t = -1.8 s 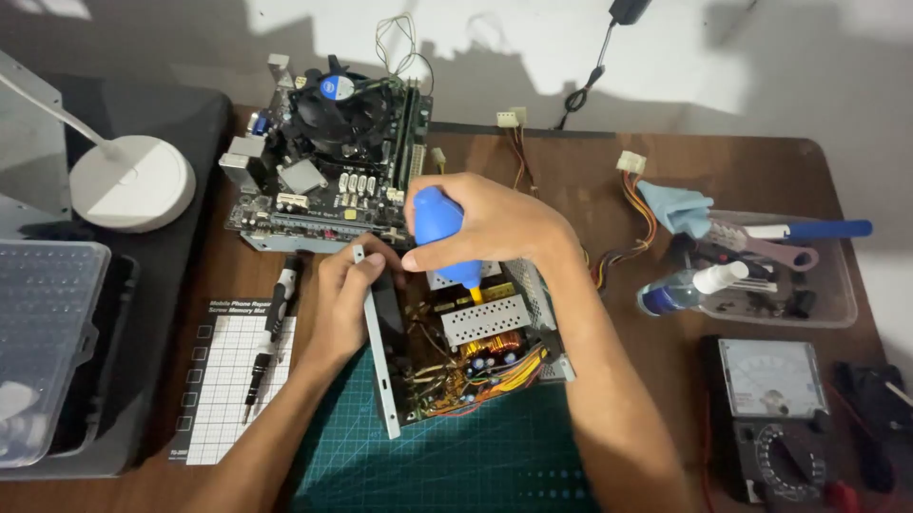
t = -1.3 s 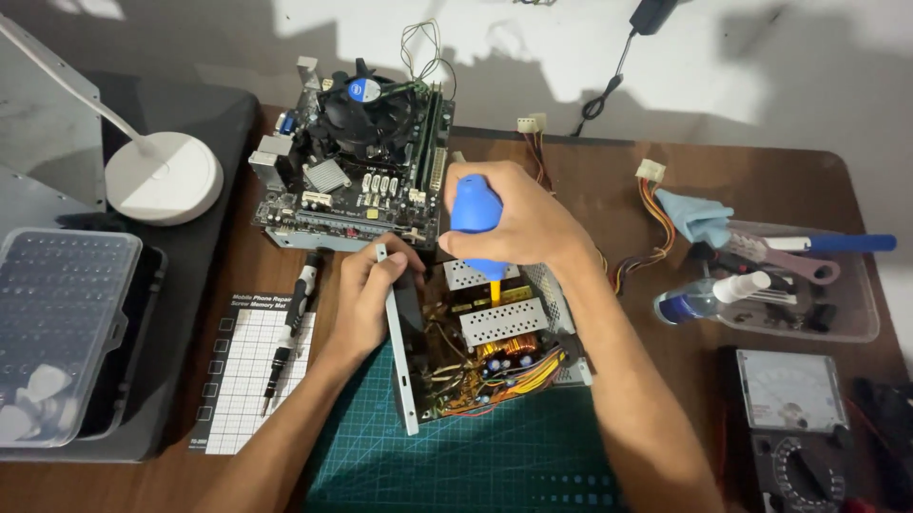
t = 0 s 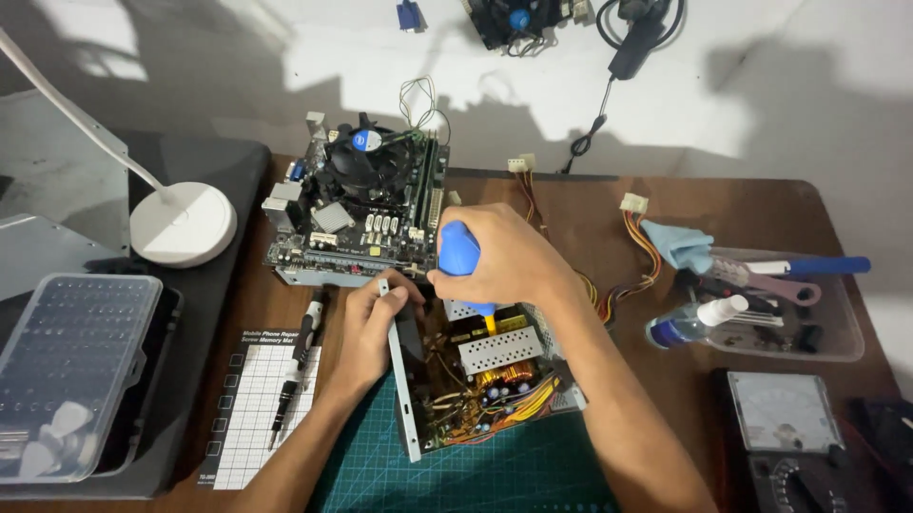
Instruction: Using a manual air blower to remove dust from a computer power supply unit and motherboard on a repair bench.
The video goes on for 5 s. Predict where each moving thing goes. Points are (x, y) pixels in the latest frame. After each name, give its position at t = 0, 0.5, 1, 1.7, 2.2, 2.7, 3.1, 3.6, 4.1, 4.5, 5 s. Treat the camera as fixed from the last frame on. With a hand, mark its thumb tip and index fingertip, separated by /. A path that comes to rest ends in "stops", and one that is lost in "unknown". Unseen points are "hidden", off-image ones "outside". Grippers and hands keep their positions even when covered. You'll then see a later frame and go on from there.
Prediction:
left hand: (408, 289)/(428, 301) (412, 294)/(425, 301) (417, 295)/(425, 301) (343, 279)/(421, 296) (336, 278)/(424, 294) (376, 283)/(428, 295) (389, 291)/(431, 300) (395, 289)/(430, 298) stops
right hand: (422, 280)/(447, 253) (425, 281)/(445, 251) (418, 299)/(446, 253) (417, 272)/(448, 257) (434, 260)/(464, 257) (431, 256)/(450, 249) (429, 256)/(447, 250) (431, 259)/(454, 255) (431, 263)/(463, 263) (426, 262)/(451, 256) (426, 261)/(451, 257)

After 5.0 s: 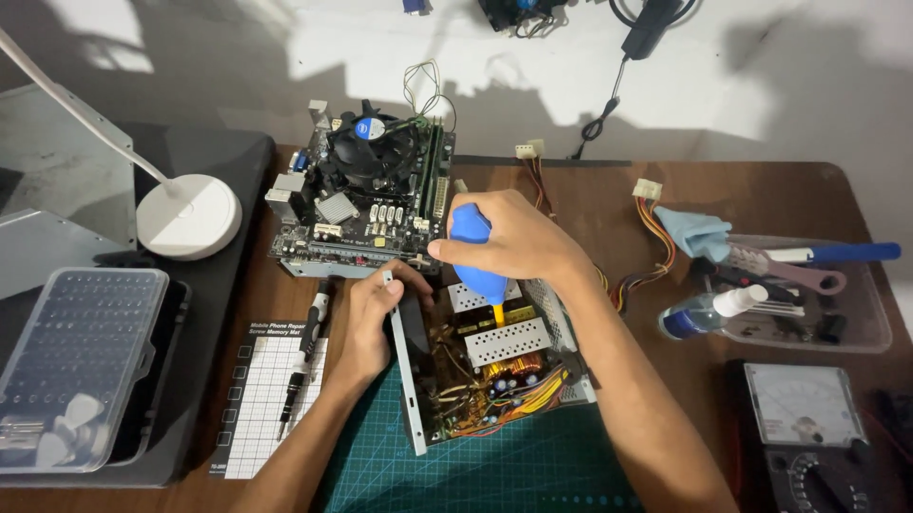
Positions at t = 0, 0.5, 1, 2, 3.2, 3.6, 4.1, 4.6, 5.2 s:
right hand: (430, 252)/(457, 247) (429, 253)/(456, 247) (429, 253)/(456, 247) (429, 252)/(456, 249) (435, 252)/(467, 252) (427, 254)/(455, 248) (431, 257)/(453, 245) (429, 262)/(441, 244) (427, 258)/(435, 244)

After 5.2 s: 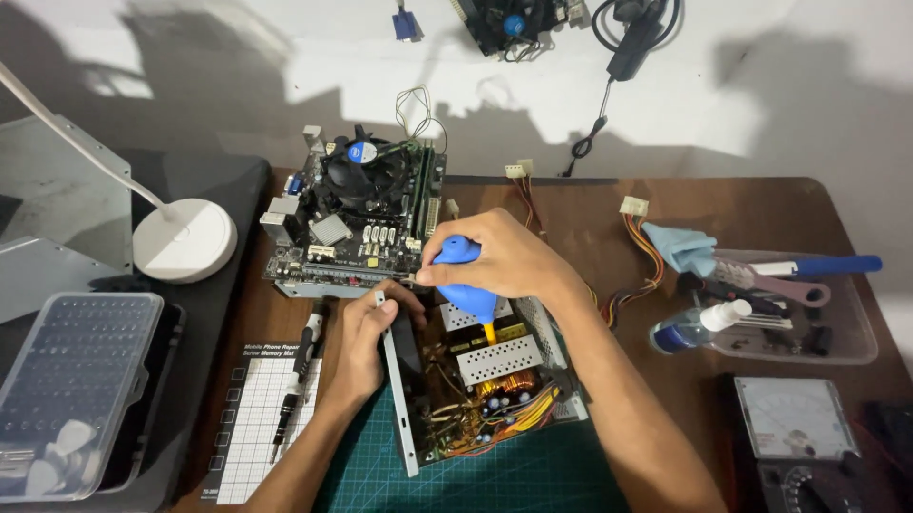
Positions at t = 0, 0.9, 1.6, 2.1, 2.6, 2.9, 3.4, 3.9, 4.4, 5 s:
blue rubber air blower with yellow nozzle: (465, 281) (495, 277) (481, 283) (480, 287) (478, 287) (488, 272) (483, 277) (478, 282) stops
right hand: (415, 277)/(424, 263) (454, 253)/(484, 277) (430, 269)/(447, 281) (429, 275)/(461, 288) (432, 267)/(462, 282) (454, 244)/(462, 262) (434, 249)/(464, 271) (429, 262)/(451, 279) (425, 272)/(437, 282) (428, 274)/(440, 280)

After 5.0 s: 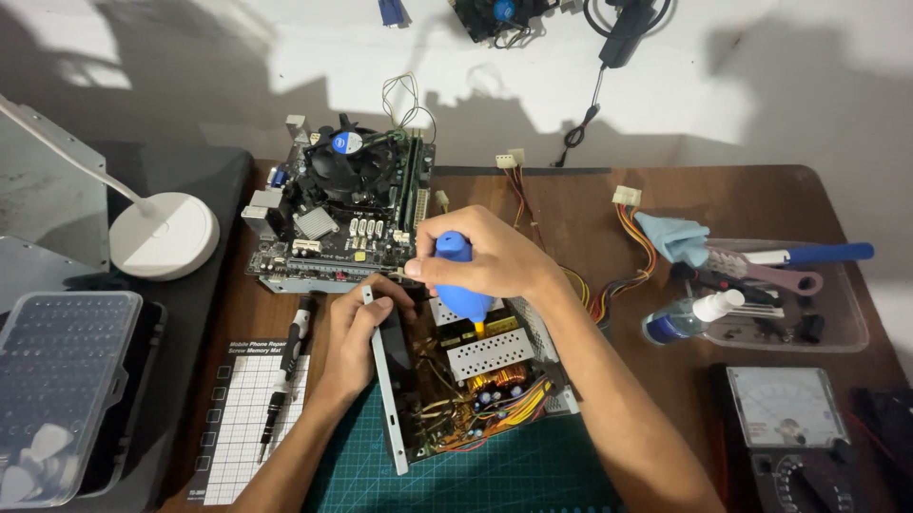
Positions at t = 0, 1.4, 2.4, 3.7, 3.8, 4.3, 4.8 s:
right hand: (415, 269)/(427, 275) (417, 257)/(428, 270) (422, 249)/(434, 267) (405, 303)/(412, 280) (411, 294)/(411, 274) (425, 276)/(425, 257) (409, 291)/(409, 270)

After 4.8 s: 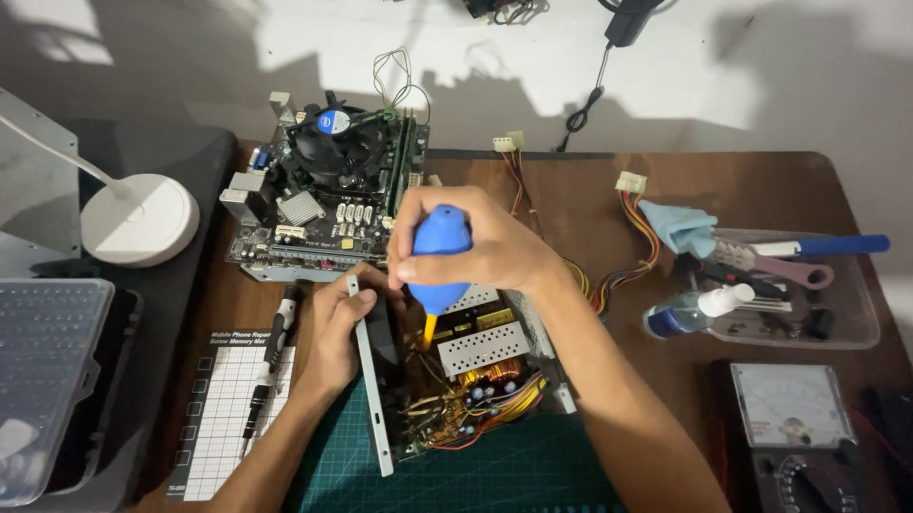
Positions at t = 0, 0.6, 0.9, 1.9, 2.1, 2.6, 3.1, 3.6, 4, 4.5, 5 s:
blue rubber air blower with yellow nozzle: (439, 265) (431, 256) (414, 267) (385, 262) (388, 251) (390, 247) (389, 265) (429, 263) (431, 271) (434, 284) (431, 286)
left hand: (379, 295)/(409, 298) (381, 293)/(405, 296) (376, 290)/(392, 296) (374, 288)/(386, 305) (375, 290)/(388, 306) (373, 290)/(399, 302) (373, 285)/(388, 301) (373, 289)/(405, 300) (372, 289)/(395, 298) stops
right hand: (393, 283)/(394, 259) (380, 282)/(394, 252) (372, 311)/(379, 269) (374, 300)/(356, 222) (368, 280)/(363, 203) (370, 263)/(368, 195) (368, 293)/(358, 215) (403, 307)/(390, 260) (400, 305)/(384, 287) (396, 298)/(381, 300) (396, 306)/(378, 306)

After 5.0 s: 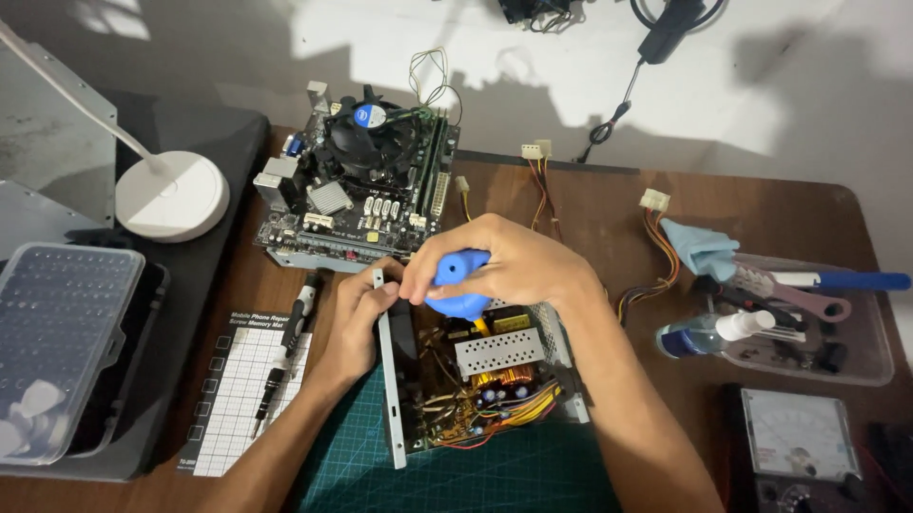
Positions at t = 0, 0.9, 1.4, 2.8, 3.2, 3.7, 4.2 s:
blue rubber air blower with yellow nozzle: (461, 285) (508, 273) (505, 268) (496, 267) (500, 269) (503, 270) (510, 272)
right hand: (424, 301)/(408, 300) (479, 241)/(493, 279) (496, 222)/(489, 268) (471, 235)/(479, 268) (484, 234)/(481, 272) (487, 236)/(493, 276) (507, 224)/(501, 271)

